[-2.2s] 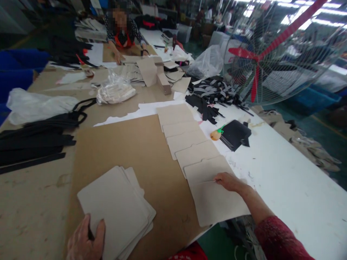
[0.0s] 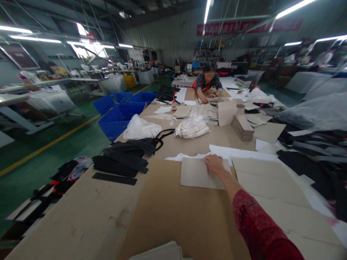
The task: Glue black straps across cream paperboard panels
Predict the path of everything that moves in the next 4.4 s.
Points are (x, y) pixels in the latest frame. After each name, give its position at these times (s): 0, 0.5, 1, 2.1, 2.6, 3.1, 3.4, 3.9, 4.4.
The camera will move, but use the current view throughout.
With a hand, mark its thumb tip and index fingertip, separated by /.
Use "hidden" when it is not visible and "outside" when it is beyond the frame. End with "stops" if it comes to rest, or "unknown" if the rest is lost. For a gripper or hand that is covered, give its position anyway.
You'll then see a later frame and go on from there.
cream paperboard panel: (205, 173) (207, 172) (208, 167) (206, 163) stops
cream paperboard panel: (156, 253) (156, 253) (156, 253) outside (206, 187) stops
cream paperboard panel: hidden hidden hidden hidden outside outside outside outside (210, 222)
right hand: (205, 162)/(206, 158) (199, 174)/(203, 164) (198, 181)/(202, 170) outside (207, 197)/(209, 200) unknown

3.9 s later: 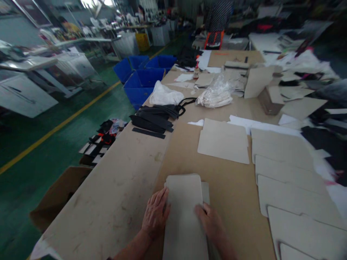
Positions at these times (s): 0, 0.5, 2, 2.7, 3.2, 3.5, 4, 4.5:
cream paperboard panel: (184, 218) (223, 164) stops
cream paperboard panel: hidden (171, 208) (171, 208) (171, 208) (165, 215) (189, 207) (222, 186) (223, 188)
stack of cream paperboard panels: (187, 222) (187, 222) (153, 226) (154, 228) (156, 230) (156, 225) stops
left hand: (167, 204)/(169, 190) (165, 201)/(169, 189) (130, 210)/(134, 197) (133, 212)/(137, 199) (136, 213)/(137, 199) (144, 211)/(141, 197) (145, 209)/(142, 195) (143, 211)/(142, 198)
right hand: (197, 205)/(196, 213) (226, 172)/(226, 174) (170, 217)/(174, 204) (167, 209)/(171, 200) (160, 207)/(162, 210) (202, 208)/(199, 205) (230, 201)/(231, 203) (213, 218)/(214, 217)

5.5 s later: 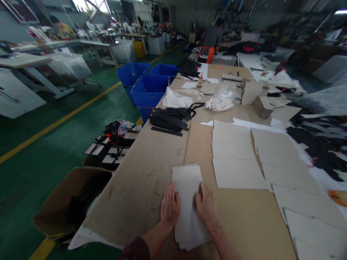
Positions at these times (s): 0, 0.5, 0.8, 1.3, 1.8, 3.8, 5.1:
cream paperboard panel: (189, 204) (192, 206) (209, 206) (249, 198) (254, 193) stops
cream paperboard panel: hidden hidden (195, 203) (195, 203) (195, 203) (257, 227) (285, 232)
right hand: (199, 193)/(202, 184) (198, 190)/(198, 193) (226, 198)/(226, 207) (257, 205)/(256, 214) (220, 206)/(219, 199) (268, 235)/(278, 241) (207, 198)/(205, 191)

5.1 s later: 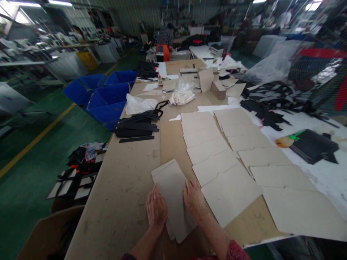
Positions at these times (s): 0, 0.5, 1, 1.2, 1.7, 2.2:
cream paperboard panel: (175, 201) (175, 201) (175, 201) (184, 194) (245, 211) (251, 224)
right hand: (187, 188)/(185, 182) (186, 189)/(183, 184) (183, 186)/(184, 179) (182, 185)/(183, 178) (254, 215)/(251, 214) (257, 227)/(257, 228)

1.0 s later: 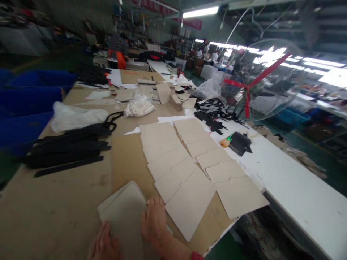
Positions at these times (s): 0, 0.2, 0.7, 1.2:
cream paperboard panel: (127, 224) (129, 238) (199, 223) (207, 232)
right hand: (144, 214)/(145, 205) (142, 213)/(144, 203) (213, 217)/(211, 216) (217, 227)/(218, 227)

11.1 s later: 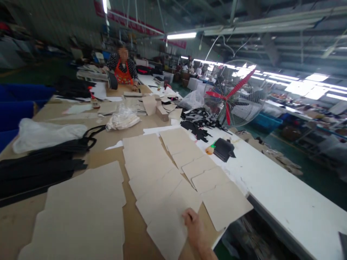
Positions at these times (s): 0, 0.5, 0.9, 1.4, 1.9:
cream paperboard panel: (173, 224) (179, 219) stops
right hand: (184, 212)/(184, 222) (227, 161)/(226, 162) (251, 203)/(252, 207) (246, 204)/(247, 211) (242, 200)/(244, 206)

